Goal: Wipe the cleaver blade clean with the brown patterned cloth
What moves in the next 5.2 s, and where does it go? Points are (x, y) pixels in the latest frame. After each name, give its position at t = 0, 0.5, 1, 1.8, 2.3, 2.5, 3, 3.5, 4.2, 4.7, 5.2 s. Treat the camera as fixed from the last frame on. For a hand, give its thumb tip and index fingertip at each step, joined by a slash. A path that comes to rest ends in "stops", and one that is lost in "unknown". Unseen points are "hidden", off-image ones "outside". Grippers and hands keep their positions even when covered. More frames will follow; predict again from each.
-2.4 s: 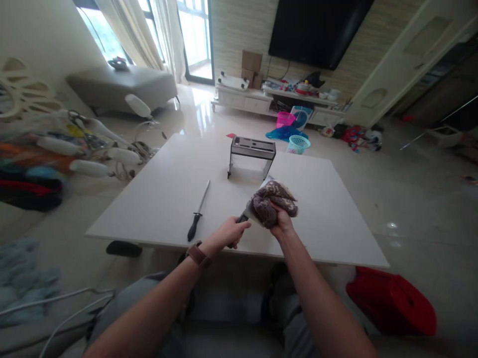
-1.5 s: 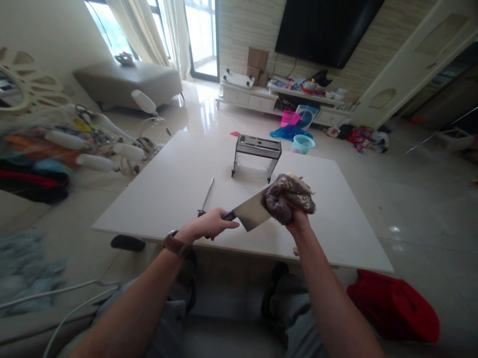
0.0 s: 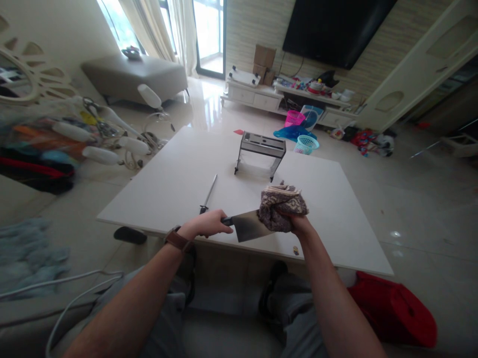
steel cleaver with black handle: (250, 226) (249, 227) (251, 225) (251, 227) (249, 228) (250, 227) (249, 229) (252, 220) (256, 200) (261, 208) (263, 209)
brown patterned cloth: (282, 207) (280, 209) (282, 203) (280, 206) (277, 207) (278, 206) (276, 207) (286, 199) (282, 195) (289, 195) (297, 194)
left hand: (233, 232)/(222, 232) (233, 234)/(222, 235) (232, 234)/(223, 236) (229, 231)/(224, 235) (227, 233)/(223, 237) (227, 232)/(224, 236) (227, 233)/(222, 237) (227, 224)/(223, 227) (248, 218)/(244, 224) (251, 224)/(248, 228) (246, 224)/(241, 230)
right hand: (276, 209)/(275, 194) (274, 213)/(276, 203) (276, 204)/(281, 195) (274, 207)/(279, 196) (272, 207)/(277, 195) (272, 208)/(278, 197) (270, 208)/(275, 195) (280, 197)/(288, 186) (278, 194)/(276, 191) (285, 195)/(287, 188) (292, 192)/(291, 189)

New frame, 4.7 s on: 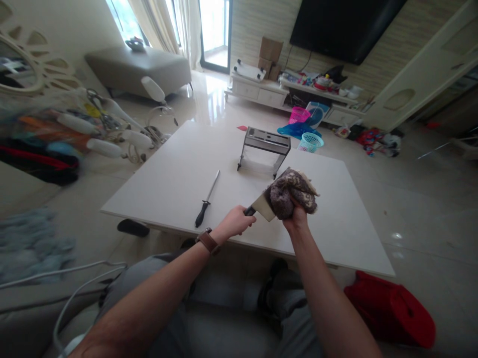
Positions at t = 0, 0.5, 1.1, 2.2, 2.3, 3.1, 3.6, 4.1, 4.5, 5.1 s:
steel cleaver with black handle: (264, 205) (267, 206) (267, 207) (257, 191) (261, 196) (269, 172) (258, 194) (269, 171) (264, 204) (256, 195)
brown patterned cloth: (293, 193) (302, 192) (299, 193) (282, 194) (289, 193) (267, 200) (282, 193) (266, 200) (293, 192) (276, 193)
right hand: (289, 192)/(291, 186) (297, 190)/(296, 187) (295, 190)/(293, 187) (277, 195)/(281, 189) (283, 192)/(285, 187) (261, 203)/(264, 197) (275, 195)/(276, 191) (259, 204)/(263, 198) (285, 195)/(287, 191) (268, 195)/(268, 193)

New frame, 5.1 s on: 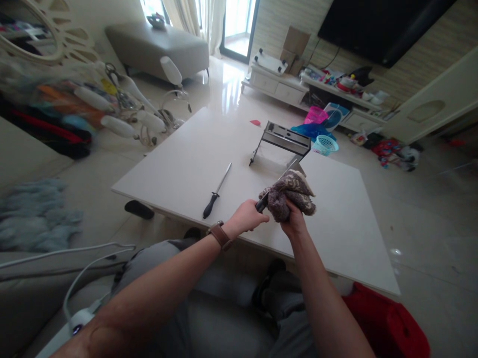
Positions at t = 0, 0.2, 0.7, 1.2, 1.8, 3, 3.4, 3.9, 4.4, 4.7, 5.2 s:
steel cleaver with black handle: (270, 194) (261, 204) (262, 204) (262, 206) (261, 206) (261, 206) (261, 206) (270, 202) (263, 207) (284, 205) (278, 205)
brown patterned cloth: (290, 195) (286, 198) (287, 199) (286, 200) (286, 200) (286, 199) (286, 199) (296, 197) (309, 197) (316, 197) (308, 196)
left hand: (267, 220)/(261, 218) (266, 221)/(260, 220) (267, 221)/(262, 219) (267, 222)/(262, 221) (267, 221)/(262, 221) (267, 222)/(261, 222) (267, 222)/(260, 222) (269, 223)/(261, 223) (271, 220)/(265, 222) (272, 227)/(264, 227) (270, 224)/(261, 224)

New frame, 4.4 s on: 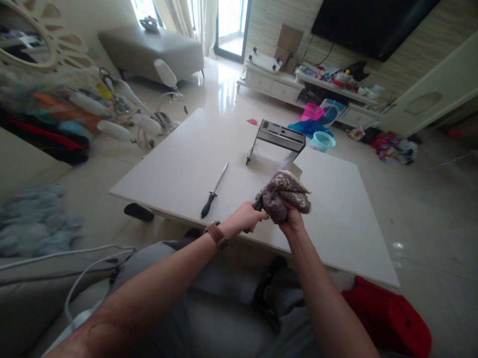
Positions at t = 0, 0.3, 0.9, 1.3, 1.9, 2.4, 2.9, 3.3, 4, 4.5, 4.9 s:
steel cleaver with black handle: (259, 204) (279, 201) (274, 202) (262, 214) (263, 213) (270, 205) (265, 204) (276, 201) (268, 194) (282, 170) (286, 166)
brown patterned cloth: (304, 192) (312, 192) (304, 192) (299, 203) (299, 198) (317, 191) (291, 194) (313, 192) (295, 192) (276, 196) (281, 194)
left hand: (268, 217)/(262, 218) (268, 223)/(261, 224) (266, 221)/(258, 220) (249, 226)/(234, 223) (249, 227)/(235, 224) (252, 217)/(239, 217) (265, 221)/(255, 222) (265, 221)/(255, 220) (266, 216)/(257, 215) stops

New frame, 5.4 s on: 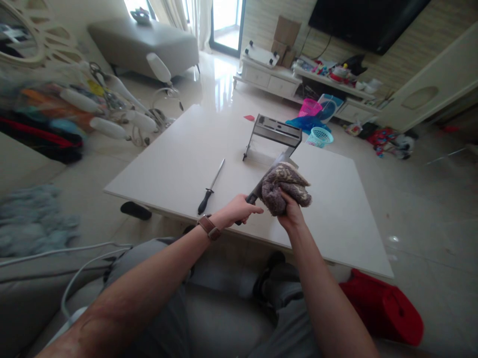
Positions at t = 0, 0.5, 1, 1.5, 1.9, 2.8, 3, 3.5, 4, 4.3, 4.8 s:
steel cleaver with black handle: (261, 186) (279, 163) (261, 193) (279, 187) (262, 152) (290, 162) (289, 163) (285, 166) (279, 166) stops
brown patterned cloth: (285, 188) (276, 191) (287, 189) (307, 185) (311, 183) (281, 188) (280, 188) (279, 190) (276, 192) stops
left hand: (263, 212)/(253, 212) (258, 212)/(251, 210) (266, 212)/(256, 216) (263, 191)/(263, 210) (256, 179)/(251, 194) (270, 216)/(266, 217) (267, 222)/(264, 218) stops
right hand: (277, 189)/(277, 186) (267, 197)/(271, 192) (280, 189)/(279, 186) (301, 184)/(296, 180) (323, 182)/(309, 175) (276, 191)/(278, 187) (275, 191)/(276, 187) (275, 191)/(275, 189) (271, 193)/(271, 191) stops

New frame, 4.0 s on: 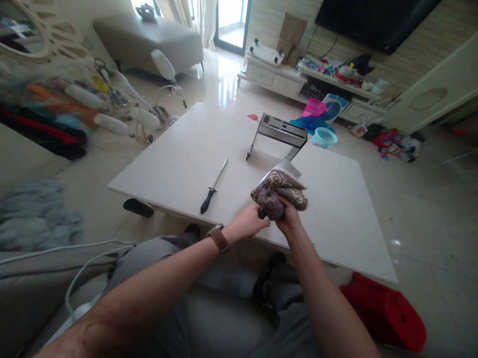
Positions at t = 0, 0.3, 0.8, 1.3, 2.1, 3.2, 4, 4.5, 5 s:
steel cleaver with black handle: (283, 167) (281, 166) (281, 166) (281, 166) (283, 166) (280, 167) (280, 167) (265, 183) (286, 166)
brown patterned cloth: (279, 193) (278, 192) (279, 193) (278, 193) (279, 193) (278, 193) (278, 192) (289, 189) (279, 189)

